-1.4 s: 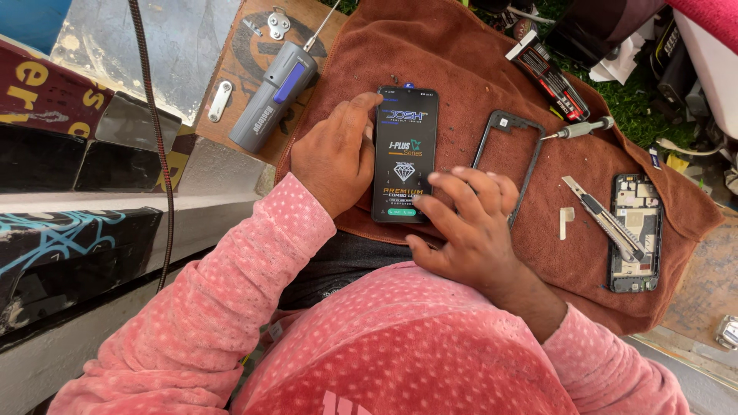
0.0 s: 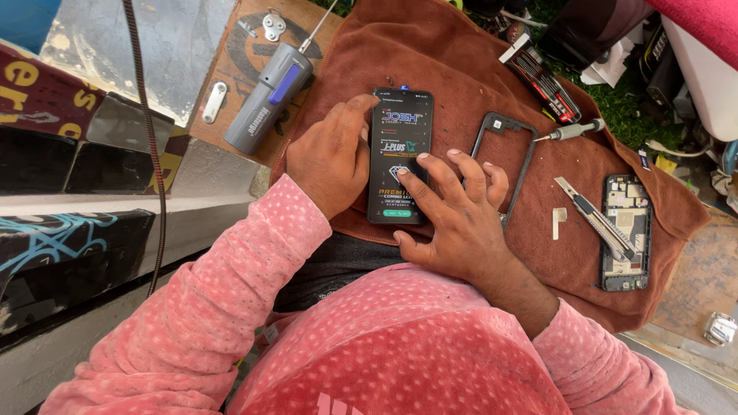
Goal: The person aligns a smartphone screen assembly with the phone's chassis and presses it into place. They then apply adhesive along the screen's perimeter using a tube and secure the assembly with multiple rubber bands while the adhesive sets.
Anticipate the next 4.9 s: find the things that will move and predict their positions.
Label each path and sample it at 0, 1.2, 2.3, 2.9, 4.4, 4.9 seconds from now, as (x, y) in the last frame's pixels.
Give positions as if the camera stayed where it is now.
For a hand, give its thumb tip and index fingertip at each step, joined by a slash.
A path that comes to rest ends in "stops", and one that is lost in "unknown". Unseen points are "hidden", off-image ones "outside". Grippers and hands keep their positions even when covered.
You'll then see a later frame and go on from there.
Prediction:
smartphone with printed screen film: (400, 156) (402, 156) (426, 155) (417, 169) (450, 159) (441, 160)
left hand: (362, 140)/(371, 99) (364, 140)/(374, 97) (388, 151)/(449, 125) (387, 167)/(443, 153) (427, 194)/(429, 115) (419, 195)/(428, 115)
right hand: (398, 237)/(404, 177) (404, 236)/(420, 179) (550, 171)/(603, 134) (450, 251)/(466, 198) outside outside

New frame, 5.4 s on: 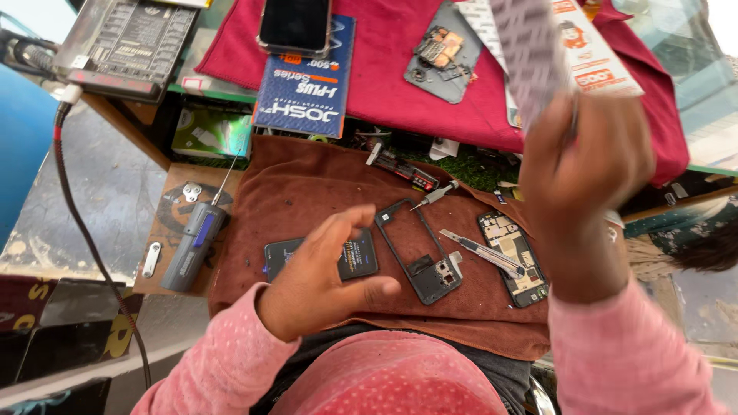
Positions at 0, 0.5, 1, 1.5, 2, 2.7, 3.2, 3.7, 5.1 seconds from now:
white printed paper sleeve: (530, 58) (363, 321) (311, 227) (302, 205) (285, 198) (283, 184) stops
black screen protector with helmet logo: hidden (388, 241) (507, 282) (386, 338) (396, 244) (340, 305) (360, 290) (442, 228) (461, 221)
left hand: (385, 287)/(362, 206) (371, 308)/(406, 294) (300, 210)/(316, 198) (281, 192)/(255, 156) (312, 220)/(299, 188) (310, 195)/(299, 167) (288, 253)/(292, 251) (299, 285)/(287, 239) (305, 243)/(301, 215)
right hand: (554, 112)/(558, 142) (374, 340)/(400, 280) (536, 273)/(507, 270) (404, 391)/(392, 294) (386, 289)/(388, 233) (353, 344)/(348, 274) (368, 327)/(365, 252) (429, 270)/(455, 211) (356, 260)/(360, 227)

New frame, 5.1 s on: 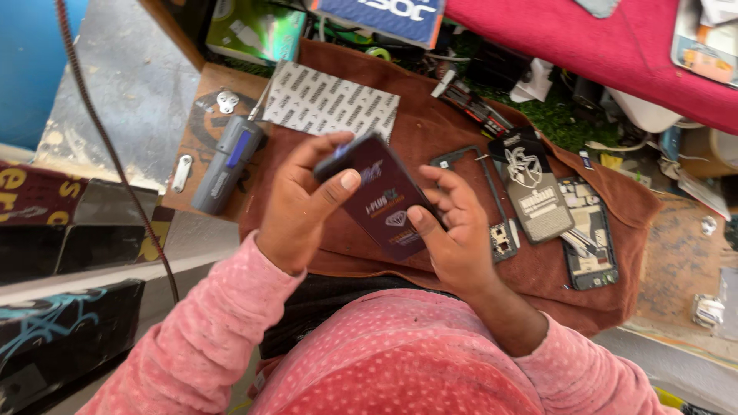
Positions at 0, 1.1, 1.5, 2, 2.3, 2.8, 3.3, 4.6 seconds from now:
smartphone with printed screen film: (381, 198) (388, 200) (384, 197) (378, 196) (375, 199) (393, 226) (407, 224) (456, 233)
left hand: (363, 184)/(359, 148) (382, 177)/(392, 163) (381, 177)/(392, 166) (376, 176)/(388, 163) (373, 173)/(382, 157) (378, 175)/(409, 160) (397, 181)/(420, 174) (456, 225)/(463, 211)
right hand: (412, 211)/(421, 173) (433, 80)/(423, 80) (413, 50)/(418, 27) (408, 51)/(413, 32) (419, 145)/(418, 141) (423, 217)/(423, 203) (416, 228)/(413, 226) (483, 231)/(512, 182)

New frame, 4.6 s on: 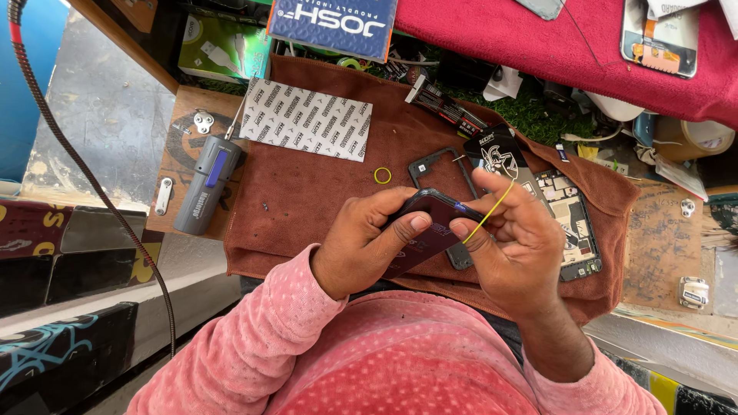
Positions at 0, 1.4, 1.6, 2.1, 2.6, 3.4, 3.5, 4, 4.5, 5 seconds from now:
smartphone with printed screen film: (427, 228) (321, 185) (320, 190) (332, 177) (320, 200) (349, 187) (346, 198) (434, 248) stops
black and red glue tube: (447, 110) (447, 110) (434, 92) (449, 82) (467, 226) (531, 223) (521, 215) (585, 311) (573, 323) (553, 328)
yellow rubber band: (491, 210) (387, 216) stops
left hand: (427, 220)/(435, 207) (325, 161)/(320, 136) (330, 175)/(330, 138) (359, 206)/(313, 131) (396, 212)/(382, 237) (363, 192)/(331, 140) (360, 192)/(328, 142) (433, 247)/(441, 228) (443, 264)/(442, 245) (439, 266)/(439, 244)
right hand: (457, 225)/(482, 175) (395, 189)/(407, 184) (440, 123)/(461, 98) (431, 104)/(457, 87) (468, 221)/(441, 210) (575, 210)/(511, 202) (573, 208)/(506, 203) (567, 332)/(545, 249) (541, 343)/(540, 260) (518, 343)/(524, 265)

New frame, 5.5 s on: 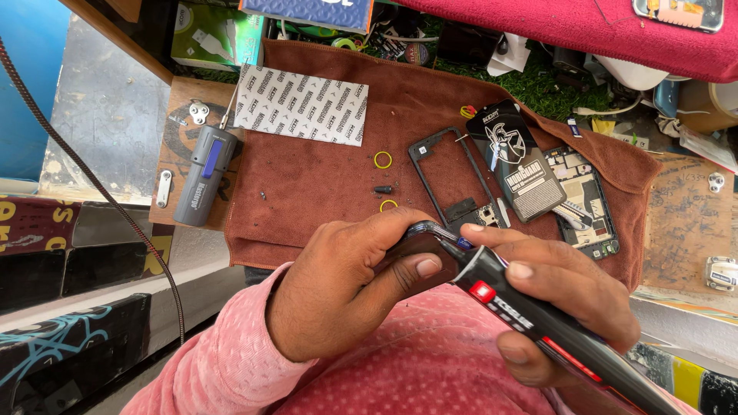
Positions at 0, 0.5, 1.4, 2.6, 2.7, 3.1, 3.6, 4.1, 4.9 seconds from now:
smartphone with printed screen film: (424, 251) (426, 254) (435, 255) (425, 242) (424, 243) (421, 240) (427, 244) (432, 245) (344, 158)
black and red glue tube: (548, 329) (556, 329) (563, 237) (580, 292) (574, 291) (568, 291) (524, 234) (551, 237) (568, 185)
left hand: (437, 266)/(438, 242) (438, 266)/(439, 242) (432, 266)/(434, 242) (427, 255)/(425, 237) (426, 254)/(423, 235) (426, 254)/(422, 236) (435, 265)/(423, 248) (430, 256)/(419, 241) (322, 198)/(289, 120)
right hand: (510, 354)/(523, 268) (517, 349)/(527, 260) (506, 274)/(568, 170) (541, 299)/(504, 223) (532, 297)/(499, 222) (517, 293)/(496, 223) (470, 247)/(511, 166) (502, 237)/(545, 156) (632, 198)/(560, 170)

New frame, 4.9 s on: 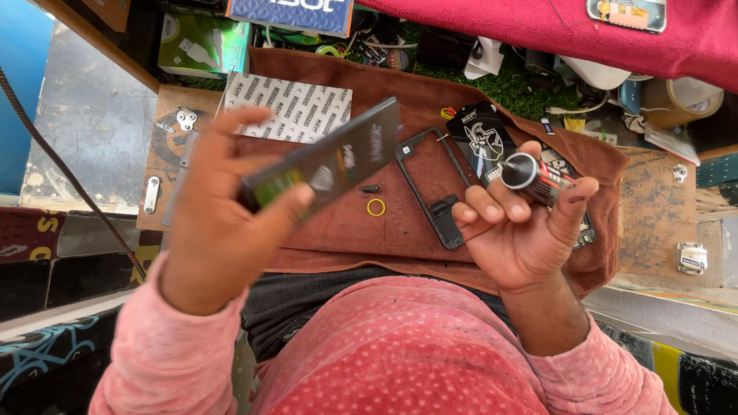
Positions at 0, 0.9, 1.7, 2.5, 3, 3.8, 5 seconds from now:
smartphone with printed screen film: (325, 161) (339, 182) (320, 174) (341, 188) (332, 183) (320, 177) (328, 186)
black and red glue tube: (540, 179) (574, 267) (510, 324) (523, 279) (561, 315) (525, 326) (561, 315)
left hand: (307, 201)/(272, 128) (321, 172)/(335, 139) (301, 171)/(304, 127) (337, 190)/(333, 139) (329, 184)/(321, 133) (317, 181)/(306, 125) (329, 192)/(326, 139)
right hand: (598, 188)/(532, 165) (536, 303)/(529, 220) (446, 319)/(479, 260) (453, 270)/(533, 204) (530, 331)/(543, 241) (479, 336)/(488, 255) (512, 324)/(523, 243)

